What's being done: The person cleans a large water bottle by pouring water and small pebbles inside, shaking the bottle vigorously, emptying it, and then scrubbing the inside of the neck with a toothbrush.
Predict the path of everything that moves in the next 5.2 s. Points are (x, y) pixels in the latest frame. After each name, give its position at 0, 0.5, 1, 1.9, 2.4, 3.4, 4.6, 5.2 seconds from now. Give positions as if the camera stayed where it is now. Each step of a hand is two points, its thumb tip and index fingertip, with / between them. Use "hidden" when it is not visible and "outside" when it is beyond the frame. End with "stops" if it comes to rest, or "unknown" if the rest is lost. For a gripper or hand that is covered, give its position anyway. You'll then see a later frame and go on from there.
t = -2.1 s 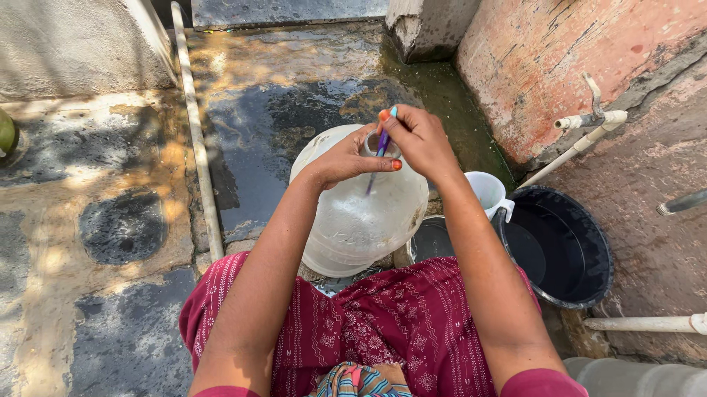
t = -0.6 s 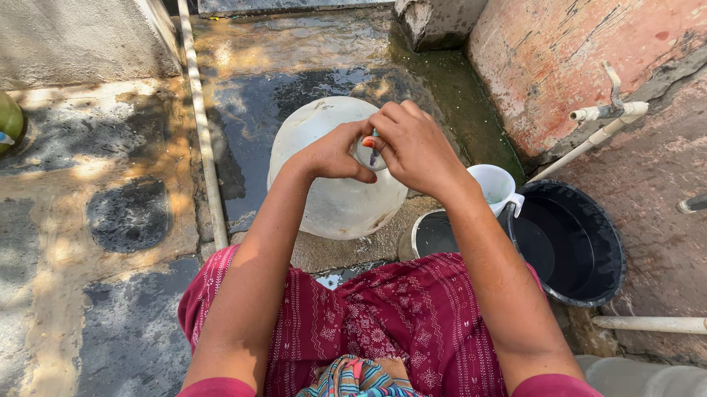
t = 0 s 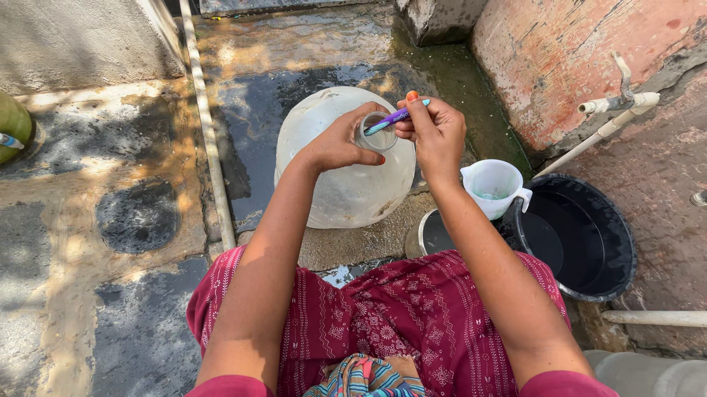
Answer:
large translucent water bottle: (346, 163) (347, 164) (348, 159) (354, 172) (355, 176) (358, 175) (363, 176) (365, 176)
purple and teal toothbrush: (387, 121) (387, 132) (402, 106) (379, 129) (383, 136) (390, 128) (417, 109) (406, 126)
left hand: (380, 165)/(389, 122) (382, 171)/(396, 116) (381, 160)/(387, 114) (385, 163)/(390, 104) (369, 184)/(375, 116) (381, 186)/(380, 116) (391, 178)/(378, 129) (390, 181)/(378, 130)
right hand: (413, 95)/(400, 108) (395, 92)/(391, 112) (422, 60)/(413, 87) (382, 82)/(384, 102) (384, 87)/(388, 107) (393, 84)/(397, 99) (425, 64)/(424, 95) (406, 83)/(411, 109)

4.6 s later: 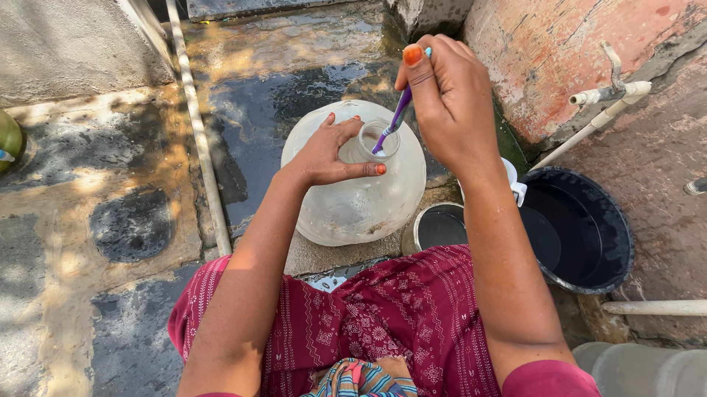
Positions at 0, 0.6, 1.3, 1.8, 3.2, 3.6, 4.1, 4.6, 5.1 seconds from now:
purple and teal toothbrush: (400, 108) (390, 125) (385, 144) (384, 156) (389, 139) (392, 137) (379, 138) (372, 154) (370, 153)
left hand: (381, 177)/(368, 128) (380, 180)/(368, 129) (374, 179)/(367, 129) (373, 181)/(368, 134) (374, 182)/(370, 124) (376, 182)/(376, 133) (375, 175)/(365, 117) (353, 177)/(361, 116) (354, 179)/(367, 120)
right hand: (404, 62)/(407, 93) (388, 82)/(395, 107) (371, 96)/(380, 108) (368, 98)/(374, 103) (382, 112)/(394, 109) (388, 116)/(400, 113) (372, 118)/(380, 119) (360, 104)/(369, 115) (355, 103)/(362, 105)

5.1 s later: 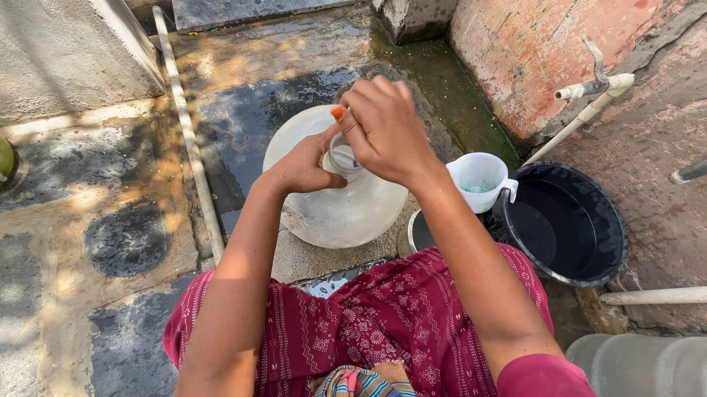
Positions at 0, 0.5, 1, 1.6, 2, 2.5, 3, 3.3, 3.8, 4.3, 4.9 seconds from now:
large translucent water bottle: (336, 181) (338, 179) (339, 180) (337, 186) (336, 187) (336, 187) (340, 179) (330, 196) (333, 191) (339, 191) (341, 191)
purple and teal toothbrush: (355, 161) hidden hidden hidden hidden hidden (357, 157) (356, 171) (365, 147) (366, 153) (383, 160)
left hand: (343, 186)/(353, 127) (341, 189)/(356, 141) (342, 189)/(355, 146) (337, 192)/(346, 159) (337, 190)/(346, 162) (335, 190)/(348, 155) (371, 174)/(355, 124) (350, 196)/(350, 150) (344, 198)/(361, 139) (352, 201)/(370, 139) (353, 202)/(374, 152)
right hand: (336, 112)/(344, 114) (334, 125)/(342, 124) (337, 130)/(348, 127) (332, 152)/(340, 140) (318, 156)/(329, 146) (323, 151)/(331, 142) (340, 130)/(350, 124) (340, 136)/(350, 139) (354, 108)/(365, 114) (362, 124)/(370, 129) (379, 140)/(389, 141)

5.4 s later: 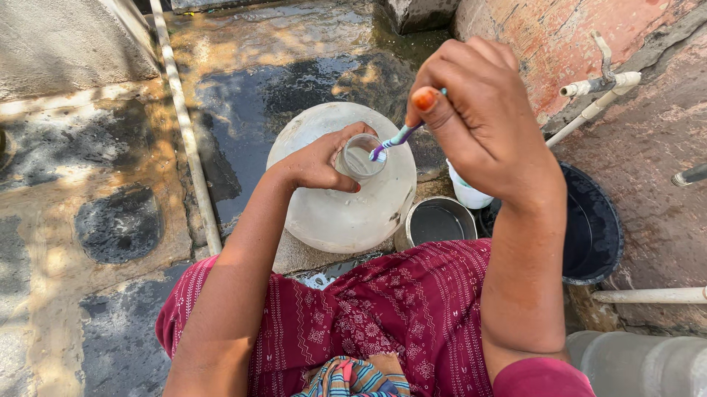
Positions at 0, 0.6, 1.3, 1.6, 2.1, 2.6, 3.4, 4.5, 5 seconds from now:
purple and teal toothbrush: (403, 133) (357, 128) (359, 150) (385, 128) (385, 132) (390, 146) hidden (365, 131) (367, 134)
left hand: (357, 191)/(376, 142) (357, 174)/(355, 116) (358, 185)/(367, 128) (350, 181)/(368, 129) (347, 182)/(368, 133) (349, 183)/(370, 139) (353, 186)/(362, 150) (372, 186)/(366, 116) (380, 170)/(365, 120)
right hand: (409, 101)/(417, 116) (367, 93)/(363, 110) (348, 101)/(358, 120) (391, 80)/(395, 106) (385, 90)/(394, 113) (394, 118)/(401, 124) (339, 134)/(347, 129) (357, 119)/(366, 114) (365, 117)/(374, 115)

